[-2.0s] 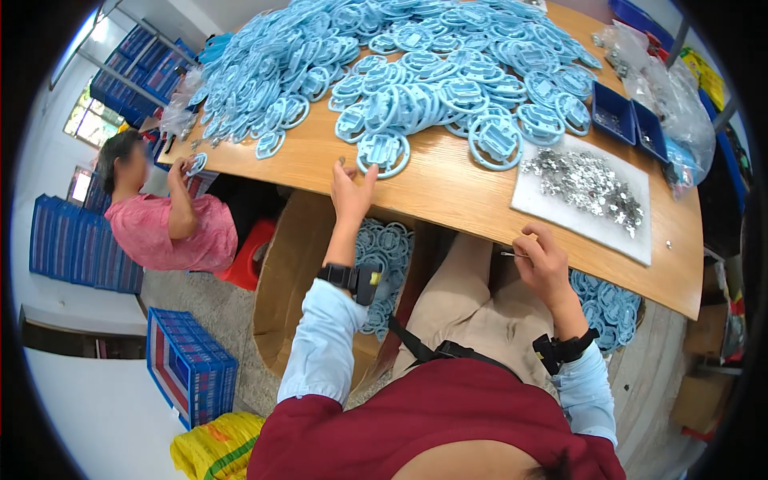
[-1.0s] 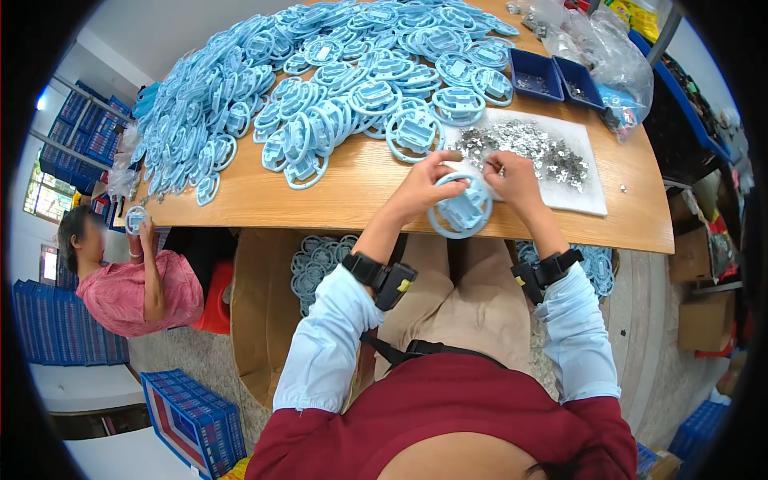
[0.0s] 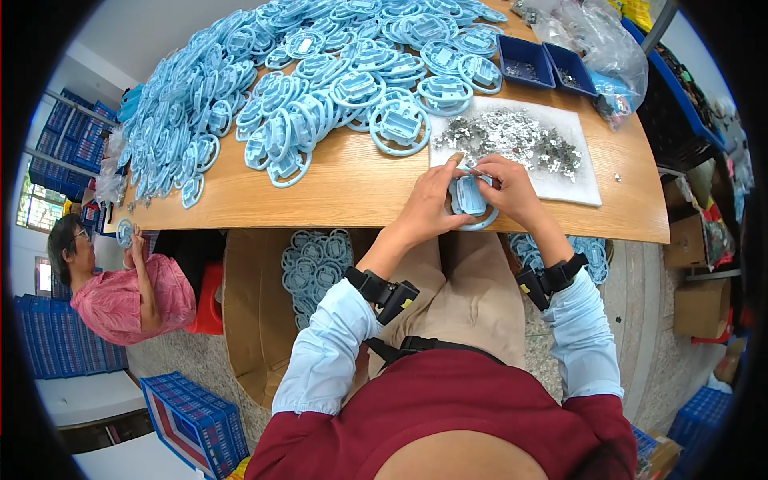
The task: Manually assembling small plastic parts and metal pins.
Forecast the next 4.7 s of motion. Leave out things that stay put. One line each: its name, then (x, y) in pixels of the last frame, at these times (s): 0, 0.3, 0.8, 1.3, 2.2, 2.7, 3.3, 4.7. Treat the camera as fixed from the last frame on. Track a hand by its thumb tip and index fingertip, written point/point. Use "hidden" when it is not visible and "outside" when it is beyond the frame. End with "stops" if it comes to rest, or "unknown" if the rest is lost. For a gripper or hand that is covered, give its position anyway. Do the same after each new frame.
light blue plastic ring part: (472, 198) (468, 199) (470, 197) (467, 195) (471, 193) (473, 199) (477, 221) (455, 188)
thin metal rod tool: (476, 175) (473, 177) (478, 173) (472, 168) hidden hidden (511, 187) hidden
left hand: (469, 221)/(460, 155) (465, 218)/(464, 163) (468, 215)/(468, 175) (471, 212)/(464, 171) (473, 211)/(466, 173) (480, 216)/(470, 173) (475, 206)/(475, 207) (484, 232)/(484, 213)
right hand: (481, 182)/(474, 172) (477, 185)/(472, 173) (481, 181)/(478, 173) (484, 195)/(481, 168) (487, 209)/(477, 181) (488, 191)/(489, 167) (487, 204)/(490, 186) (522, 163)/(523, 159)

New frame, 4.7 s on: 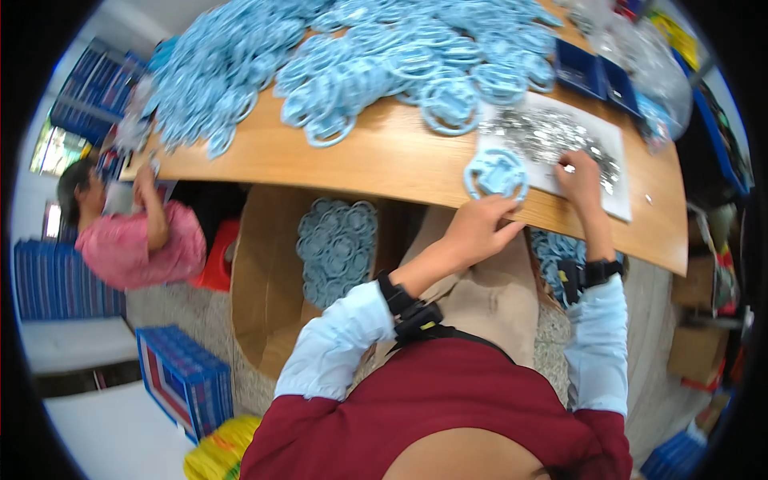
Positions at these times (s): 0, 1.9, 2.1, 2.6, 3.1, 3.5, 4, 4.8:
light blue plastic ring part: (496, 176) (505, 192) (504, 191) (510, 190) stops
thin metal rod tool: hidden (509, 167) (506, 174) hidden hidden hidden (582, 181) (569, 180)
left hand: (518, 225)/(520, 207) (509, 209)/(503, 166) stops
right hand: (560, 164)/(562, 161) (514, 174)/(513, 169) (513, 181)/(513, 175) (527, 201)/(518, 177) (521, 202)/(516, 177) (556, 189)/(554, 176) (578, 177)/(580, 173) (562, 180)/(565, 177)

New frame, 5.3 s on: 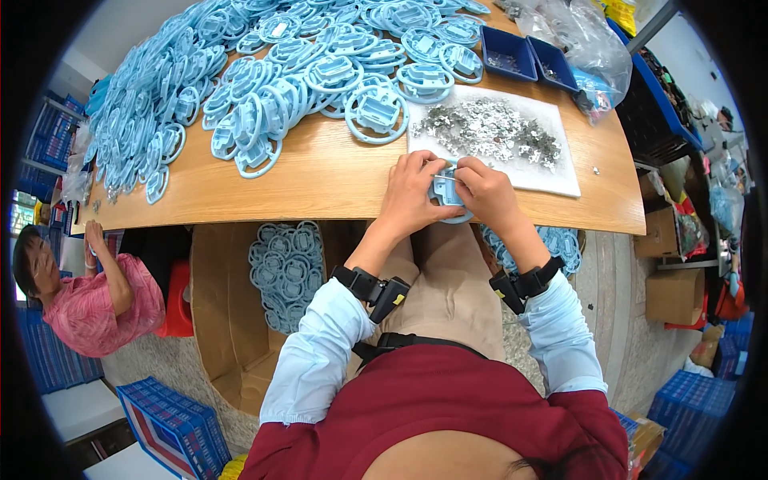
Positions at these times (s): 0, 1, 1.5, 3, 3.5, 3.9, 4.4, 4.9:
light blue plastic ring part: (377, 113) (377, 113) (377, 113) (381, 111) (397, 178) (448, 195) (450, 190) (449, 189)
thin metal rod tool: (493, 170) (453, 177) hidden hidden (466, 160) (486, 174) (484, 170) (466, 176)
left hand: (458, 208)/(446, 165) (456, 206)/(445, 164) (458, 208)/(445, 164) (296, 223)/(291, 211) (388, 157)/(375, 138) (451, 189)/(438, 152) (448, 214)/(442, 166) (450, 213)/(445, 160)
right hand: (459, 180)/(463, 179) (460, 181)/(458, 173) (466, 177)/(466, 157) (411, 106)/(405, 90) (458, 161)/(455, 147) (494, 176)/(490, 165) (480, 173)/(479, 164) (464, 179)/(462, 170)

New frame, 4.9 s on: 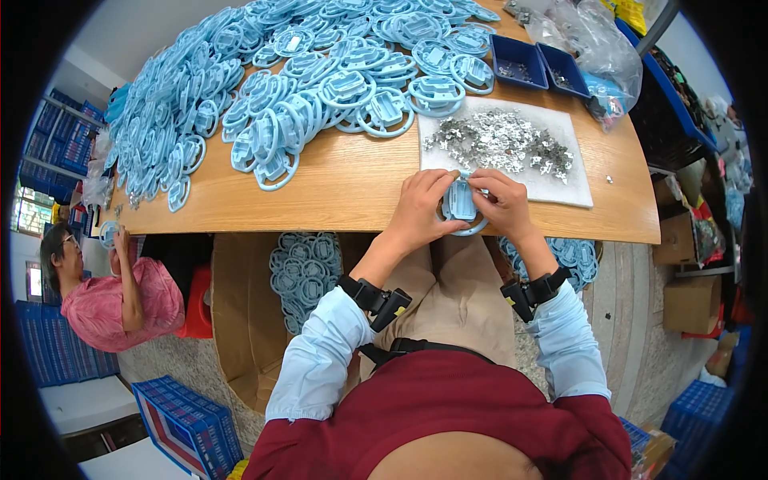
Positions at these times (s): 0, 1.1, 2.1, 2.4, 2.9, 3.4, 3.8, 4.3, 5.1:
light blue plastic ring part: (461, 202) (462, 204) (463, 200) (463, 202) (464, 206) (456, 225) (442, 192) (460, 205) (467, 204)
thin metal rod tool: (478, 188) (467, 186) hidden hidden (486, 186) (479, 187) (506, 161) hidden hidden
left hand: (462, 225)/(457, 174) (463, 223)/(461, 185) (467, 215)/(458, 176) (464, 216)/(458, 178) (471, 224)/(461, 178) (453, 210)/(454, 212) (432, 187)/(437, 188) (441, 238)/(443, 221) (467, 223)/(457, 178)
right hand: (475, 192)/(473, 182) (474, 191)/(471, 178) (480, 213)/(473, 188) (476, 214)/(470, 188) (478, 192)/(481, 169) (465, 210)/(467, 188) (492, 166)/(491, 156) (506, 175)/(507, 172) (478, 183)/(479, 178)

